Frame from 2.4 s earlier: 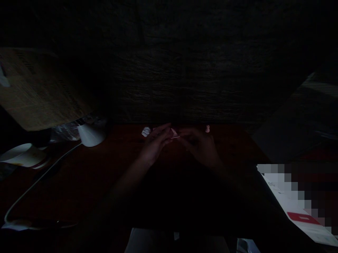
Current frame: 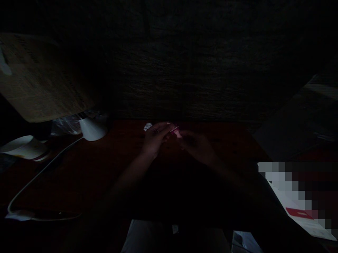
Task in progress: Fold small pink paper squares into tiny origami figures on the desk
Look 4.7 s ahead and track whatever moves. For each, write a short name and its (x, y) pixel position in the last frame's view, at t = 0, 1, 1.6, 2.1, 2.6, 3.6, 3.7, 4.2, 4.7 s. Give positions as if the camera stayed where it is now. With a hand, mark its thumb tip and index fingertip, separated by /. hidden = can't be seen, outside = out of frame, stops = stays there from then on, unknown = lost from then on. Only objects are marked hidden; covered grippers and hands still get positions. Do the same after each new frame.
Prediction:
pointed pink hat-shaped piece: (173, 128) (174, 129) (174, 128) (175, 128) (175, 127) (177, 119) (177, 120) (179, 121) (197, 113)
small pink figure body: (178, 134) (178, 134) (178, 132) (178, 132) (178, 132) (180, 127) (180, 128) (182, 128) (198, 120)
left hand: (176, 125)/(171, 126) (177, 127)/(173, 126) (177, 126)/(172, 126) (177, 127)/(173, 127) (177, 124)/(173, 127) (176, 128)/(175, 120) (177, 129)/(177, 121) (180, 134)/(181, 123) (182, 136)/(181, 122)
right hand: (178, 139)/(173, 136) (178, 138)/(174, 134) (177, 137)/(174, 134) (178, 137)/(174, 134) (178, 137)/(175, 134) (179, 134)/(178, 130) (179, 135)/(178, 130) (179, 134)/(178, 131) (195, 124)/(194, 123)

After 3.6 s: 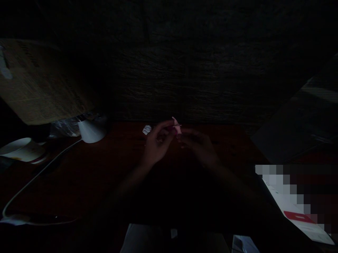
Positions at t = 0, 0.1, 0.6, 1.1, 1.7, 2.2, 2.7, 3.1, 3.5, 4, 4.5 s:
pointed pink hat-shaped piece: (175, 122) (175, 124) (177, 124) (196, 116) (213, 123) (212, 125) (215, 123) (213, 124) (211, 126) (197, 121) (177, 126)
small pink figure body: (178, 130) (178, 131) (180, 131) (196, 124) (214, 128) (213, 128) (214, 128) (213, 129) (213, 130) (198, 127) (178, 133)
left hand: (175, 131)/(174, 123) (176, 132)/(175, 124) (178, 137)/(179, 126) (181, 139)/(180, 125) (180, 140)/(182, 128) (180, 140)/(182, 130) (180, 140)/(182, 130) (180, 140)/(182, 131) (180, 140)/(182, 131) (181, 139)/(182, 136) (178, 133)/(180, 135)
right hand: (177, 137)/(177, 133) (177, 138)/(176, 133) (178, 137)/(176, 134) (193, 127)/(193, 126) (212, 130)/(211, 132) (211, 131)/(211, 132) (213, 130)/(212, 132) (212, 131)/(211, 133) (210, 131)/(211, 132) (195, 131)/(194, 132) (177, 138)/(174, 140)

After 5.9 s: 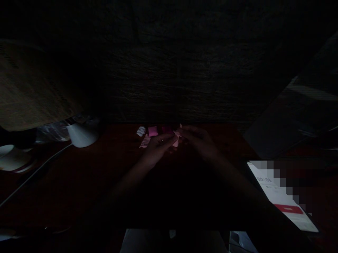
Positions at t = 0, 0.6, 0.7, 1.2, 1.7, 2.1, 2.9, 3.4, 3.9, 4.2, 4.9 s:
pointed pink hat-shaped piece: (178, 131) (180, 133) (180, 133) (179, 132) (181, 128) (179, 123) (179, 123) (181, 127) (180, 131) stops
small pink figure body: (176, 142) (178, 144) (179, 143) (177, 142) (178, 137) (177, 133) (177, 132) (179, 135) (178, 140) stops
right hand: (178, 130)/(176, 133) (179, 130)/(178, 127) (180, 130)/(179, 127) (178, 130)/(178, 127) (183, 125)/(181, 123) (181, 125)/(181, 131) (180, 128)/(180, 130) (182, 125)/(180, 130) (180, 127)/(178, 132) (179, 128)/(178, 133) (179, 127)/(176, 134)

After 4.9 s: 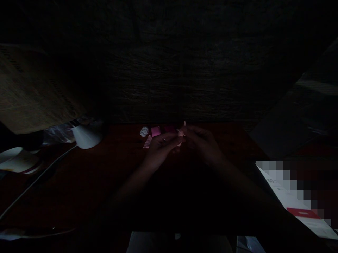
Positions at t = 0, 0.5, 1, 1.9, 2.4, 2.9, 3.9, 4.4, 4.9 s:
pointed pink hat-shaped piece: (182, 131) (170, 121) (178, 121) (206, 122) (208, 124) (202, 135) (204, 118) (178, 121) (174, 124)
small pink figure body: (180, 140) (172, 132) (177, 129) (207, 128) (209, 130) (203, 130) (202, 124) (178, 130) (175, 133)
left hand: (184, 139)/(182, 139) (175, 130)/(173, 131) (179, 135)/(177, 130) (181, 138)/(178, 136) (182, 138)/(178, 136) (181, 137)/(178, 136) (179, 135)/(178, 137) (177, 133)/(176, 131) (173, 131)/(173, 130)
right hand: (182, 127)/(180, 135) (177, 134)/(176, 133) (178, 135)/(177, 129) (208, 130)/(205, 130) (207, 131)/(205, 130) (207, 132)/(204, 131) (198, 128)/(197, 127) (178, 137)/(177, 132) (174, 138)/(174, 135)

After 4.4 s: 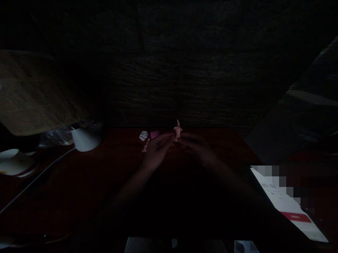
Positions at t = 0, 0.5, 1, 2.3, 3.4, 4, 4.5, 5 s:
pointed pink hat-shaped piece: (178, 126) (174, 128) (172, 127) (169, 132) (177, 124) (176, 125) stops
small pink figure body: (177, 134) (174, 137) (173, 135) (172, 141) (176, 133) (176, 135) stops
left hand: (177, 137)/(175, 135) (173, 135)/(172, 134) (174, 136)/(172, 137) (160, 126)/(173, 131) (176, 139)/(175, 133) (176, 142)/(176, 136) stops

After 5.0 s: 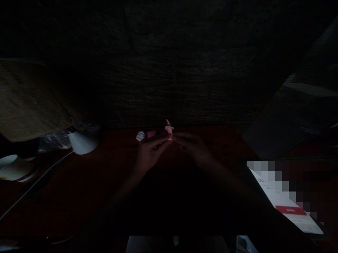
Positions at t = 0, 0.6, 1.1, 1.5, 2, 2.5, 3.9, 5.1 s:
left hand: (171, 142)/(172, 137) (161, 128)/(162, 129) (166, 131)/(163, 133) (166, 132)/(166, 134) (170, 137)/(170, 137) (170, 136)/(169, 139) (170, 137)/(170, 138) (170, 139)/(169, 133)

